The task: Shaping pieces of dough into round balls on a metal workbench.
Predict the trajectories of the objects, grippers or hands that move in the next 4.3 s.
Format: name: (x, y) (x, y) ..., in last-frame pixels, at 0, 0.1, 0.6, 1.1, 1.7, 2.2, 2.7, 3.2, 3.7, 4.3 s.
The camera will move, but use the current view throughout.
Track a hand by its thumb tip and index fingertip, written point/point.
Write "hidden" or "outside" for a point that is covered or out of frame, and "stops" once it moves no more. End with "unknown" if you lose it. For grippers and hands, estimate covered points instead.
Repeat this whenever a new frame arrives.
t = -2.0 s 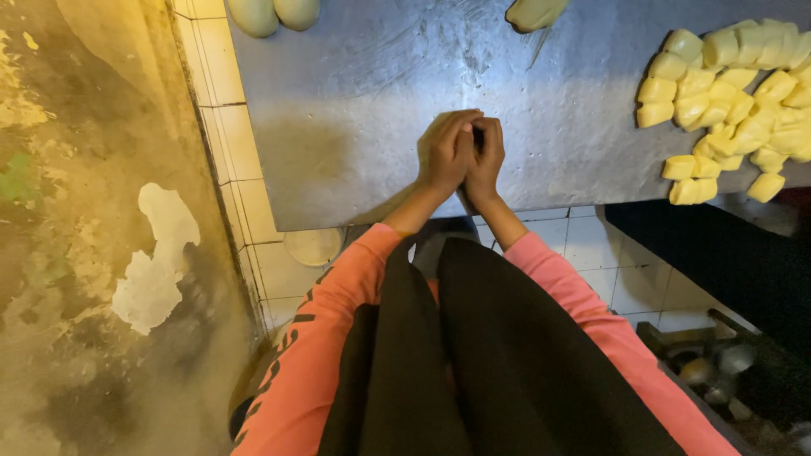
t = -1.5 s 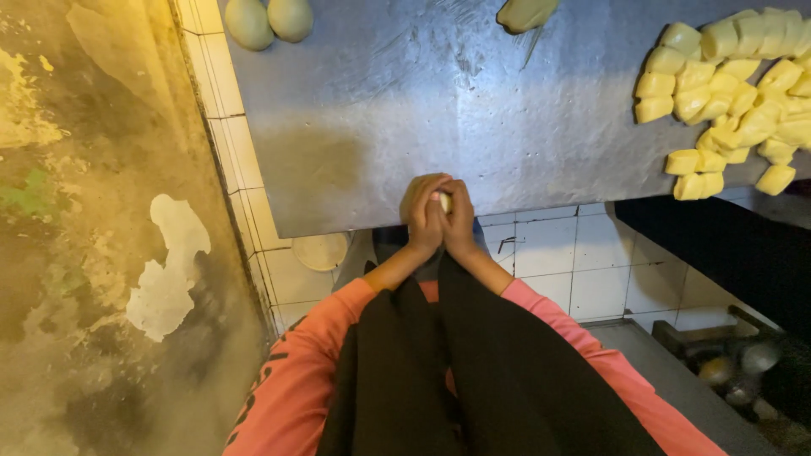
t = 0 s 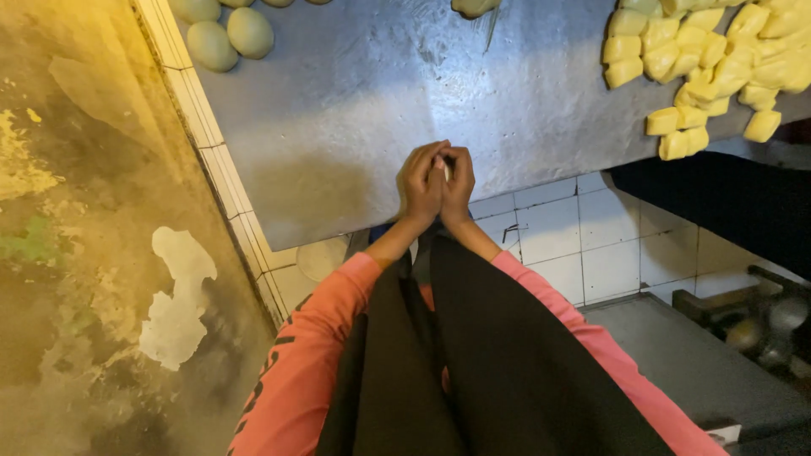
smooth pale dough ball: (445, 171) (446, 155) (450, 188) (425, 198) (426, 205) (319, 21) (310, 14) (309, 35) stops
pale lump of dough: hidden hidden hidden hidden outside outside outside outside (484, 38) hidden
irregular yellow dough piece: (474, 6) (474, 6) (474, 6) (474, 6) (474, 6) outside (517, 25) (525, 145) (592, 236) (654, 176)
left hand: (438, 159)/(443, 146) (431, 142)/(441, 128) (445, 176)/(450, 163) (407, 188)/(414, 166) (418, 215)/(434, 191) (336, 51)/(313, 1) (342, 65)/(319, 16) (490, 141)/(518, 91) (490, 109)/(495, 100) (434, 107)/(430, 100)
right hand: (436, 160)/(441, 155) (431, 141)/(440, 137) (441, 176)/(447, 170) (450, 172)/(452, 164) (513, 129)/(510, 129) (487, 27)/outside (508, 35)/(531, 21) (516, 156)/(537, 135) (593, 259)/(609, 239) (650, 202)/(685, 180)

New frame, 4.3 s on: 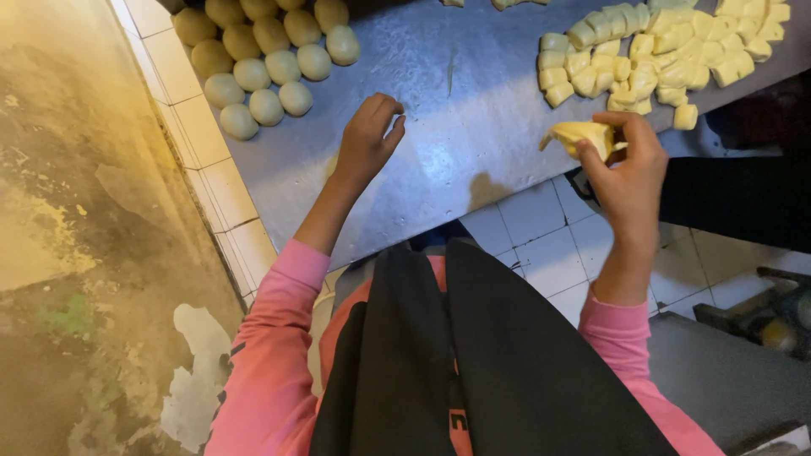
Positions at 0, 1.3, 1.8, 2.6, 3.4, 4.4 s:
pale lump of dough: hidden (393, 219) (387, 218) (377, 218) hidden (414, 219)
irregular yellow dough piece: (584, 138) (510, 139) stops
left hand: (402, 122)/(397, 116) (415, 195)/(428, 196) (358, 209)/(368, 194) (369, 203)/(380, 191) (384, 202)/(392, 188) (416, 202)/(415, 195)
right hand: (578, 143)/(595, 120) (417, 216)/(415, 210) (361, 212)/(362, 206) (373, 212)/(371, 200) (393, 208)/(391, 203) (419, 207)/(416, 204)

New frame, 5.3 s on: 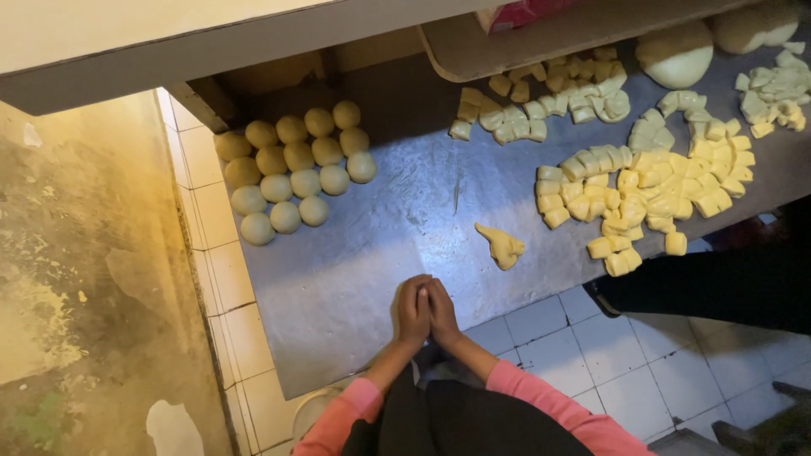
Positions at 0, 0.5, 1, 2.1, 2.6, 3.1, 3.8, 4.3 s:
pale lump of dough: (423, 296) (402, 304) (410, 268) (432, 300) (397, 280) (409, 256) (409, 294) (400, 281)
irregular yellow dough piece: (504, 247) (504, 247) (504, 247) (504, 247) (504, 247) (504, 247) (511, 228) (503, 244)
left hand: (421, 288)/(425, 280) (390, 298)/(397, 285) (396, 262)/(405, 251) (427, 291)/(423, 283) (389, 279)/(391, 270) (396, 249)/(405, 246) (400, 289)/(402, 265) (402, 290)/(405, 270)
right hand: (420, 293)/(417, 288) (391, 298)/(393, 295) (398, 260)/(404, 257) (424, 295)/(426, 288) (390, 278)/(395, 271) (405, 252)/(409, 251) (500, 242)/(502, 236) (503, 264)/(504, 231)

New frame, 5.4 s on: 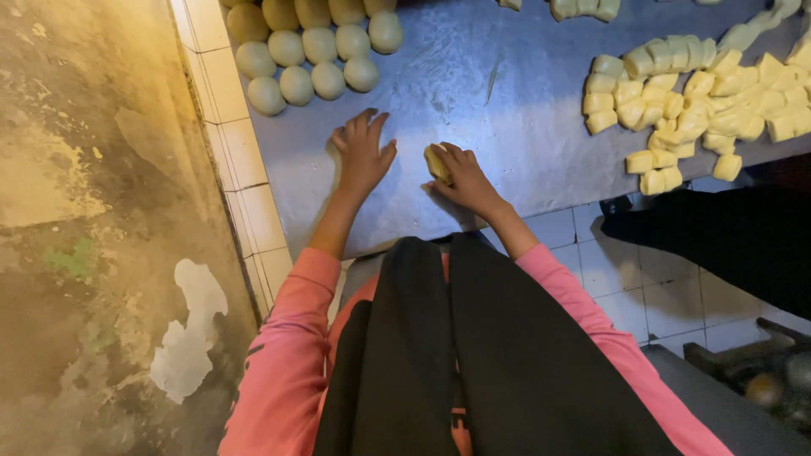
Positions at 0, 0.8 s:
irregular yellow dough piece: (438, 165) (458, 189)
left hand: (392, 138)/(380, 109) (498, 181)/(505, 183)
right hand: (437, 180)/(435, 146) (492, 188)/(482, 187)

